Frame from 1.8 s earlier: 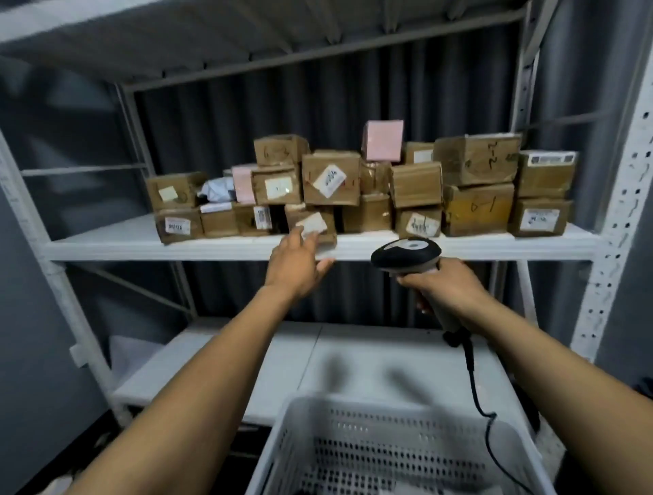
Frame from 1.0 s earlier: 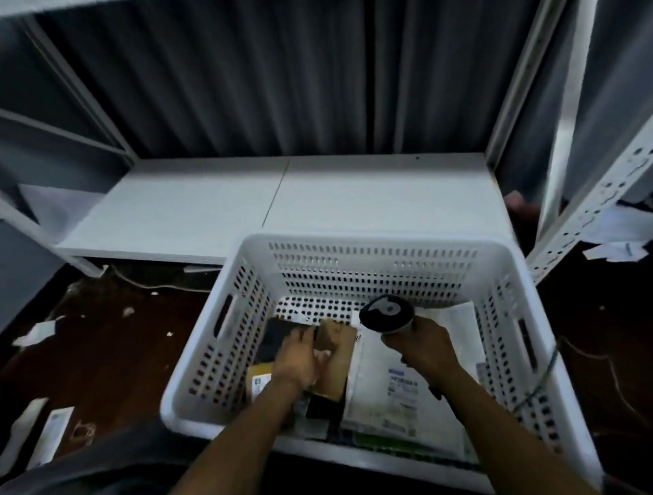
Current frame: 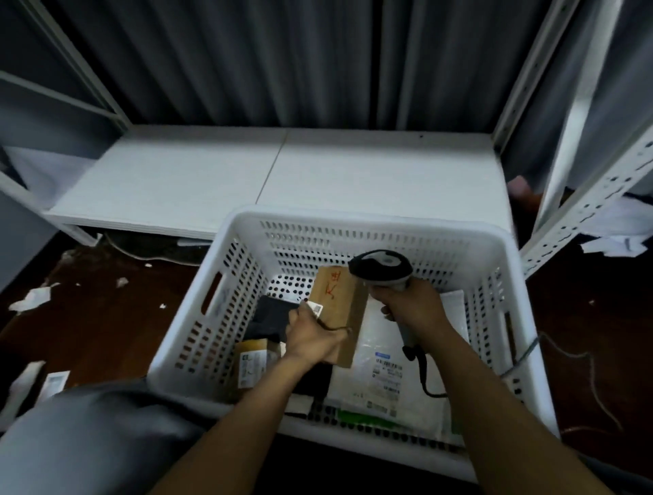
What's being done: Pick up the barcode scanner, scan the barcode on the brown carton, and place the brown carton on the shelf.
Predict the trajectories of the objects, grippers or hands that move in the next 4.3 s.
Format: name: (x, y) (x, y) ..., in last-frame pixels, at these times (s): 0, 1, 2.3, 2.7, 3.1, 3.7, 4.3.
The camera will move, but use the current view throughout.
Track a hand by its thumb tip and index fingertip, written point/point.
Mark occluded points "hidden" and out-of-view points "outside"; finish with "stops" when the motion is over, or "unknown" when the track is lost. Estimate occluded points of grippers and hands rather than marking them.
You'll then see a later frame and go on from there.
handheld barcode scanner: (386, 276) (428, 220) (408, 226) (406, 222) (404, 229) (420, 224) (509, 206)
brown carton with red writing: (335, 311) (336, 231) (304, 239) (292, 218) (261, 212) (268, 206) (353, 192)
left hand: (349, 327)/(305, 302) (324, 276)/(280, 230) (252, 233)/(258, 225) (261, 248)/(224, 205) (249, 257)/(192, 184) (262, 258)/(207, 190) (306, 197)/(272, 154)
right hand: (370, 286)/(379, 293) (398, 221)/(389, 222) (379, 232)/(376, 212) (378, 229)/(374, 216) (384, 244)/(397, 261) (400, 241)/(414, 259) (469, 219)/(470, 203)

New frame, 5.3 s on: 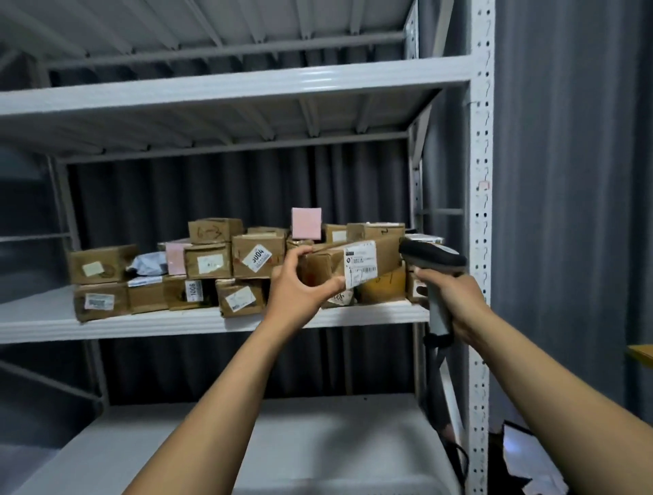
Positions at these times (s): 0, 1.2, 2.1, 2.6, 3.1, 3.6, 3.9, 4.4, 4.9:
handheld barcode scanner: (434, 268) (356, 240) (345, 293) outside outside outside outside outside (349, 490)
brown carton with red writing: (352, 262) (270, 222) stops
left hand: (344, 281)/(318, 250) (279, 238)/(265, 213) (279, 295)/(270, 269) outside/(290, 469) outside outside outside outside outside/(274, 478)
right hand: (412, 270)/(414, 270) (339, 243)/(343, 251) (331, 304)/(339, 307) outside outside outside outside outside outside

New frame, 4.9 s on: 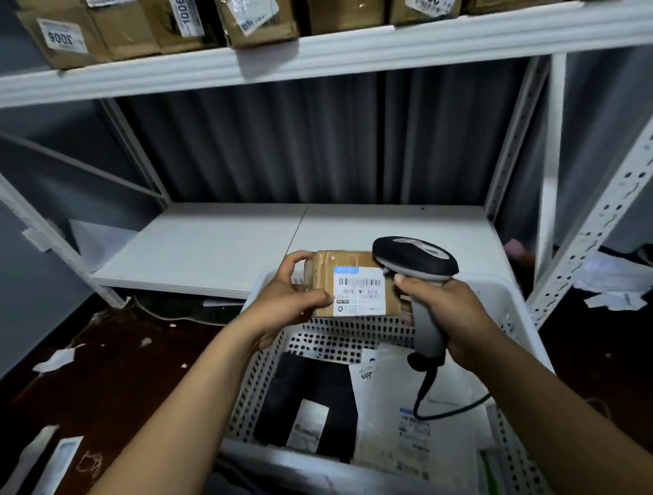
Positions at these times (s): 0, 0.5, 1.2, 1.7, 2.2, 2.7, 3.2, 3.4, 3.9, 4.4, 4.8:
handheld barcode scanner: (418, 276) (424, 276) (431, 272) (426, 218) (306, 83) outside outside outside outside outside outside
small yellow-taped carton: (353, 284) (304, 255) (317, 257) (340, 226) (189, 104) outside outside outside outside stops
left hand: (326, 297)/(320, 256) (296, 274)/(271, 230) (307, 272)/(285, 235) (303, 209)/(309, 210) (188, 140)/(151, 88) outside outside outside outside outside outside
right hand: (394, 281)/(391, 279) (406, 288)/(412, 299) (410, 286)/(418, 296) (397, 231)/(400, 224) (277, 108)/(281, 105) outside outside outside outside outside outside

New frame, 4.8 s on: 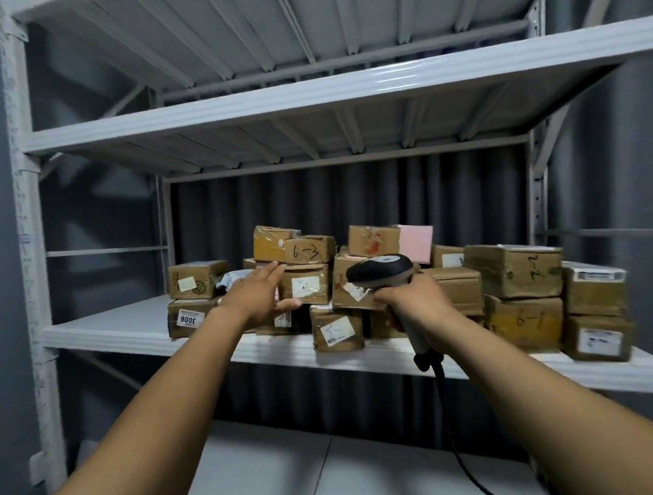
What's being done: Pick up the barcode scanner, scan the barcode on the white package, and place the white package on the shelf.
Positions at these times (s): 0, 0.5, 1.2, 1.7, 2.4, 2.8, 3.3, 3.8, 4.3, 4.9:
handheld barcode scanner: (386, 280) outside outside outside outside outside outside outside outside outside
left hand: (299, 297)/(282, 258) outside outside outside outside outside outside outside outside outside/(433, 492)
right hand: (371, 296)/(378, 300) outside outside outside outside outside outside outside outside outside

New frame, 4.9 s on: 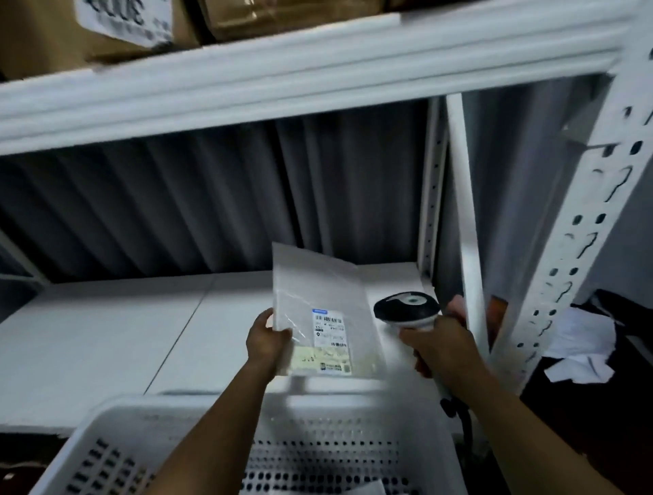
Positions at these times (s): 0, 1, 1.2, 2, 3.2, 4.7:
handheld barcode scanner: (411, 315) (408, 425) outside (401, 469) outside (319, 343)
white padded package with yellowish strip: (321, 314) (333, 332) stops
small white pouch labeled 4005: outside outside outside outside outside (211, 365)
left hand: (288, 332)/(277, 313) outside outside outside outside (187, 365)/(169, 346)
right hand: (402, 335)/(409, 341) (408, 460)/(429, 461) outside outside outside (314, 368)/(326, 371)

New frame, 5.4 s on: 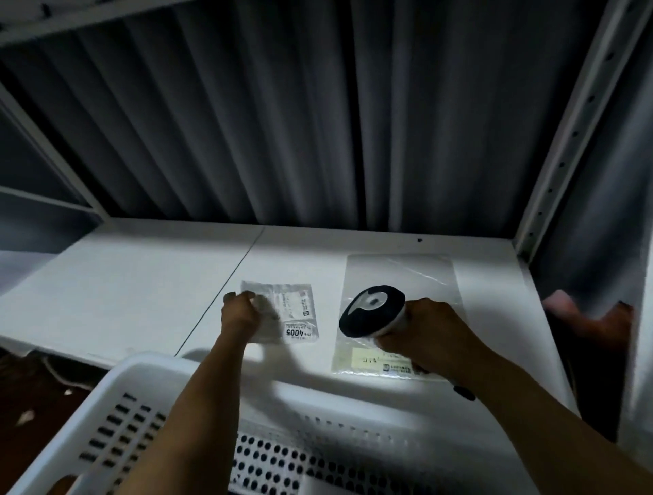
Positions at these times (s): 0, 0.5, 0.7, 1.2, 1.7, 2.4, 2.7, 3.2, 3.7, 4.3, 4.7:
handheld barcode scanner: (375, 315) (314, 386) outside outside outside outside outside hidden outside (598, 337) (562, 328)
small white pouch labeled 4005: (281, 312) (281, 330) stops
white padded package labeled 4009: outside outside outside outside outside outside hidden hidden outside (419, 305) (382, 319)
left hand: (258, 308)/(252, 296) (188, 434)/(193, 406) outside outside outside outside outside outside outside (352, 309)/(348, 291) (388, 350)/(387, 347)
right hand: (377, 331)/(388, 332) (318, 420)/(339, 399) outside outside outside outside outside unknown

